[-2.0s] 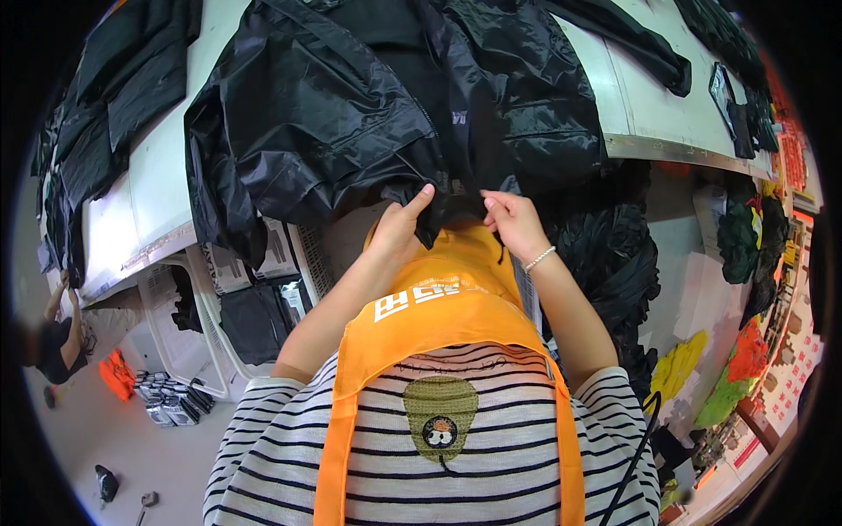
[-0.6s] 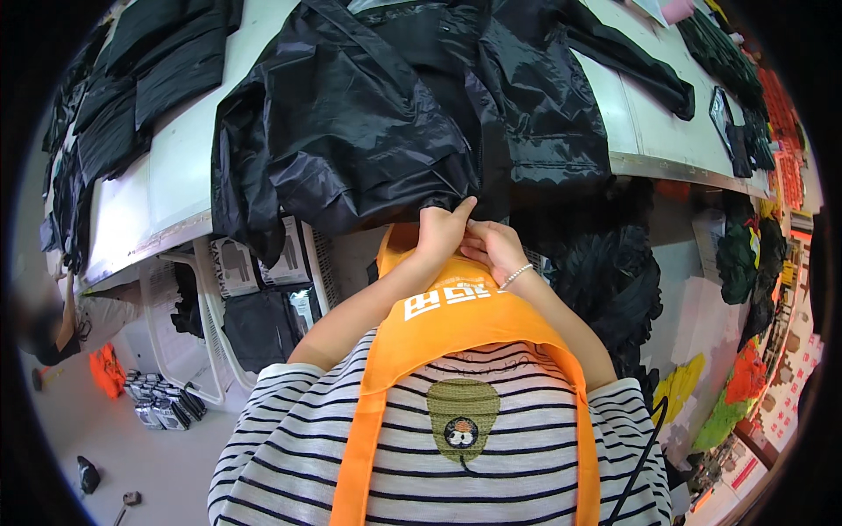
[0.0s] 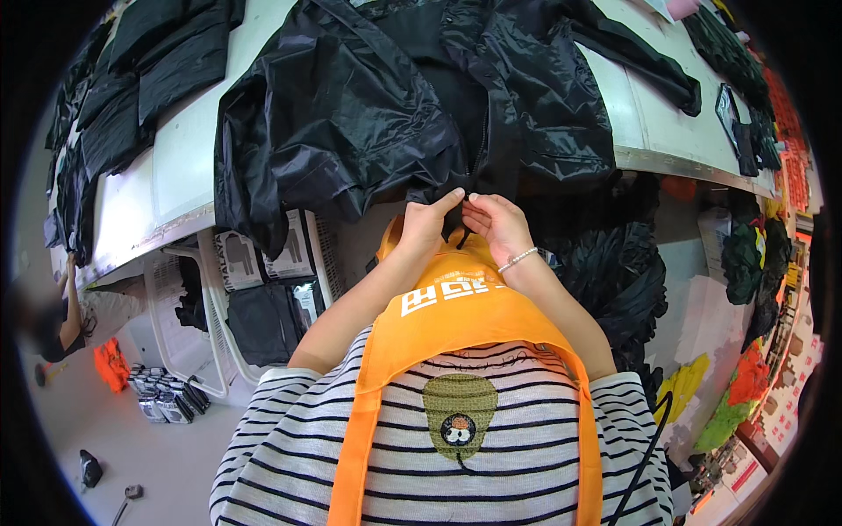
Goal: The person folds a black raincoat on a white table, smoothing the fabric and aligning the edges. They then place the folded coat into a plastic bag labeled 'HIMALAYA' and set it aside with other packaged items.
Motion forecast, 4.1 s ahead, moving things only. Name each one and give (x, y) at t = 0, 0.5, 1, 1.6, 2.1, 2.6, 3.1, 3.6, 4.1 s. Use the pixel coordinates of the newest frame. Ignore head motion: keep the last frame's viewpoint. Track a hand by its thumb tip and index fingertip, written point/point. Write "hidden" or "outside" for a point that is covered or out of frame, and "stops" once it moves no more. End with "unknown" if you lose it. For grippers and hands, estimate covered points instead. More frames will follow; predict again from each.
black raincoat: (421, 89) (429, 96) (409, 86) (388, 93) (397, 91) (409, 90) (432, 93) (426, 75) (421, 68)
left hand: (460, 189)/(457, 194) (470, 200)/(460, 196) (453, 236)/(443, 219) (437, 185)/(400, 151) (455, 173)/(394, 116) (450, 185)/(404, 129) (439, 225)/(433, 192) (388, 86)/(381, 82) (384, 6)/(356, 20)
right hand: (474, 196)/(475, 198) (482, 197)/(479, 198) (452, 186)/(451, 183) (442, 165)/(439, 155) (489, 159)/(495, 151) (454, 156)/(459, 152) outside outside (395, 1)/outside

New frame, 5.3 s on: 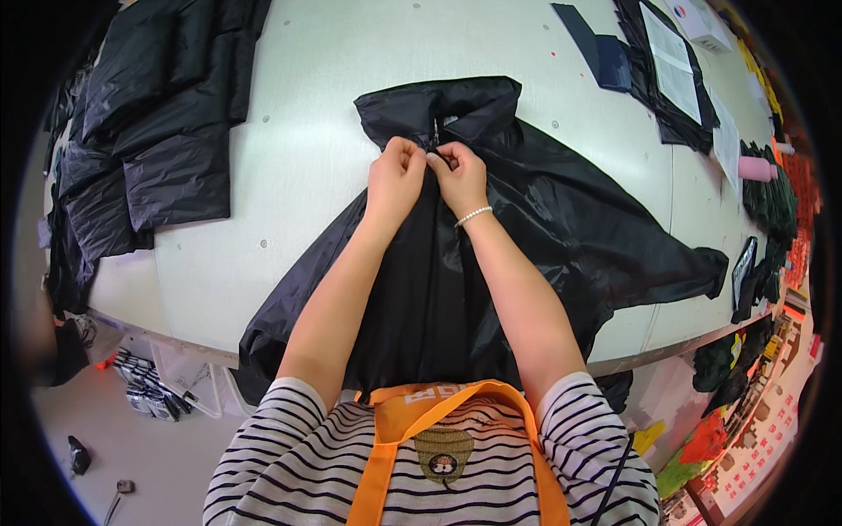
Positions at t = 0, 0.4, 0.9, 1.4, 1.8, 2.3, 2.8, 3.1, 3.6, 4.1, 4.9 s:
black raincoat: (447, 283) (432, 309) (423, 330) (430, 324) (433, 309) (440, 242) (448, 234) (445, 225) (439, 238) (434, 265) (465, 286)
left hand: (423, 151)/(416, 165) (427, 295)/(396, 302) (413, 307)/(414, 318) (413, 325)/(407, 307) (343, 321)/(317, 290) (350, 166)/(327, 131) (450, 281)/(419, 277) (438, 281)/(427, 291) (421, 296)/(427, 300) (418, 384)/(427, 385) (434, 395)/(442, 391)
right hand: (427, 158)/(436, 156) (437, 287)/(456, 285) (435, 322)/(436, 315) (424, 326)/(430, 322) (531, 319)/(561, 297) (568, 175)/(601, 162) (471, 298)/(480, 294) (449, 297)/(452, 292) (438, 293)/(447, 285) (451, 344)/(464, 329) (446, 412)/(444, 408)

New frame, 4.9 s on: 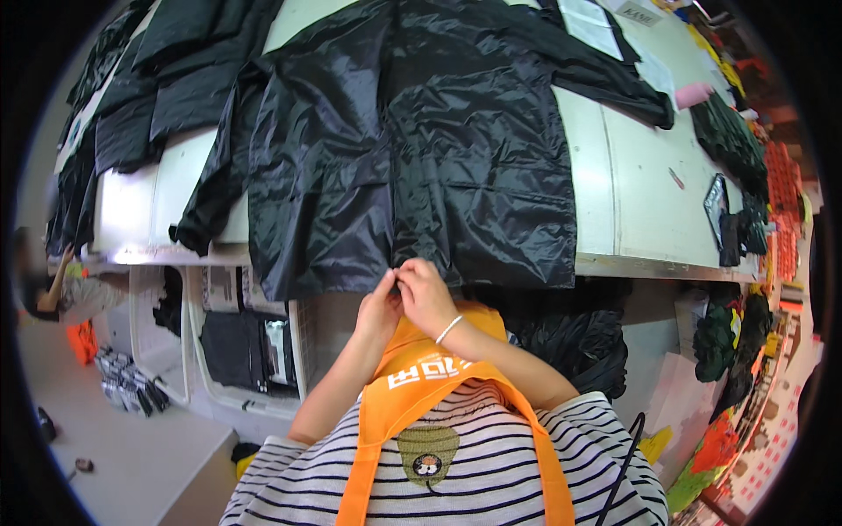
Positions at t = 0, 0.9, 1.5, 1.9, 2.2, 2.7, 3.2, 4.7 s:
black raincoat: (408, 131) (425, 109) (424, 155) (393, 264) (368, 265) (573, 317) (582, 210) (460, 112)
left hand: (391, 275)/(401, 276) (364, 295)/(361, 307) (444, 145)/(442, 128) (298, 447)/(249, 208) (312, 364)/(120, 265) (451, 366)/(467, 346) (379, 302)/(397, 278) (291, 85)/(270, 91)
right hand: (402, 282)/(399, 277) (536, 90)/(554, 71) (517, 173)/(506, 178) (448, 182)/(441, 162) (403, 186)/(399, 166) (661, 343)/(666, 329) (667, 14)/outside (594, 64)/(593, 69)

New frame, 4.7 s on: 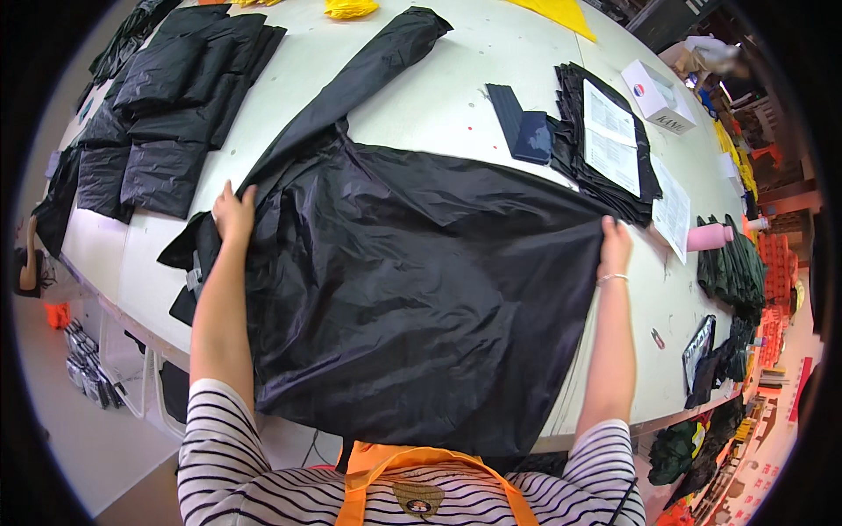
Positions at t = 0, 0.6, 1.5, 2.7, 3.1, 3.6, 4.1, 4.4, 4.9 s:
black raincoat: (414, 276) (361, 272) (308, 293) (390, 307) (357, 295) (324, 267) (351, 243) (357, 265) (327, 273)
left hand: (250, 188)/(230, 188) (282, 313)/(252, 277) (191, 282)/(174, 260) (196, 364)/(211, 371) (195, 384)/(208, 390) (118, 207)/(144, 205) (192, 275)/(188, 281) (191, 306)/(182, 310) (200, 308)/(190, 301)
right hand: (604, 218)/(601, 223) (520, 271)/(546, 241) (418, 308)/(438, 280) (477, 393)/(499, 377) (514, 458)/(519, 439) (619, 300)/(629, 290) (574, 342)/(576, 345) (566, 341)/(582, 340) (276, 427)/(289, 413)

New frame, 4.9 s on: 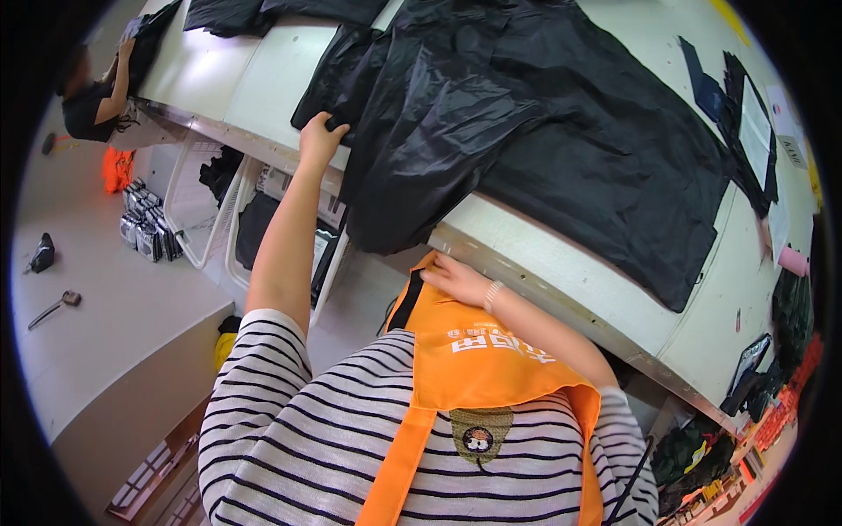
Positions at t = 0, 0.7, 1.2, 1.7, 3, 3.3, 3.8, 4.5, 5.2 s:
black raincoat: (513, 125) (548, 140) (602, 148) (609, 156) (579, 127) (589, 131) (618, 144) (563, 171) (531, 144)
left hand: (347, 129)/(331, 122) (336, 126)/(333, 117) (559, 170)/(575, 135) (544, 138)/(555, 102) (489, 12)/outside (496, 4)/outside (423, 11)/outside (376, 146)/(374, 128) (384, 152)/(384, 138)
right hand: (423, 271)/(430, 261) (686, 223)/(697, 228) (694, 274)/(684, 276) (700, 246)/(689, 257) (684, 137)/(689, 109) (688, 152)/(697, 136) (730, 210)/(740, 193) (648, 296)/(659, 277) (623, 51)/(621, 53)

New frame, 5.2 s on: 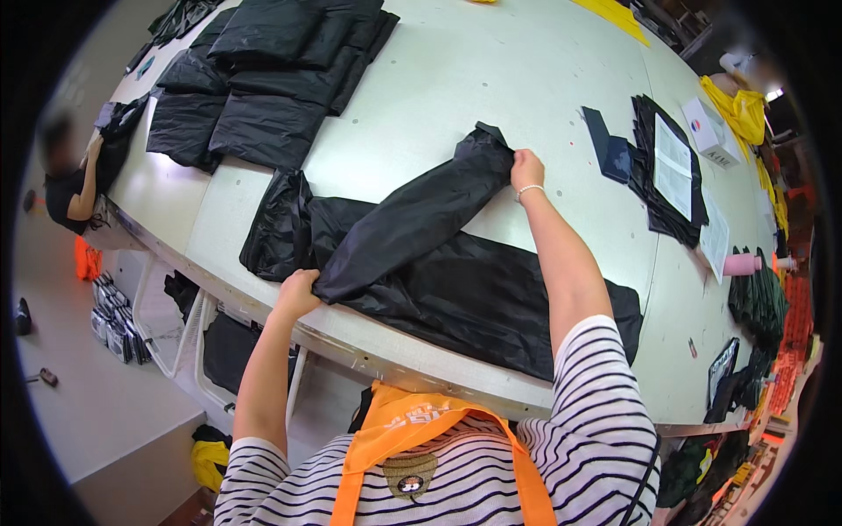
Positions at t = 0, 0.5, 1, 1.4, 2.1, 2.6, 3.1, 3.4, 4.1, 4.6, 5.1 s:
black raincoat: (441, 270) (457, 289) (455, 291) (434, 309) (449, 310) (472, 294) (504, 299) (514, 304) (488, 299) (476, 300) (423, 276)
left hand: (318, 295)/(317, 281) (315, 292)/(314, 285) (320, 290)/(321, 280) (320, 287)/(317, 274) (272, 199)/(272, 195) (404, 273)/(392, 221) (539, 334)/(554, 287) (528, 324)/(544, 284) (531, 329)/(545, 285) (506, 288)/(516, 267) (448, 258)/(459, 270)
right hand: (519, 150)/(518, 151) (590, 323)/(601, 314) (637, 301)/(628, 305) (684, 397)/(688, 392) (723, 396)/(718, 386) (606, 304)/(616, 306) (604, 349)/(606, 347) (576, 361)/(597, 348) (598, 343)/(614, 341) (568, 318)/(589, 281) (509, 293)/(525, 271)

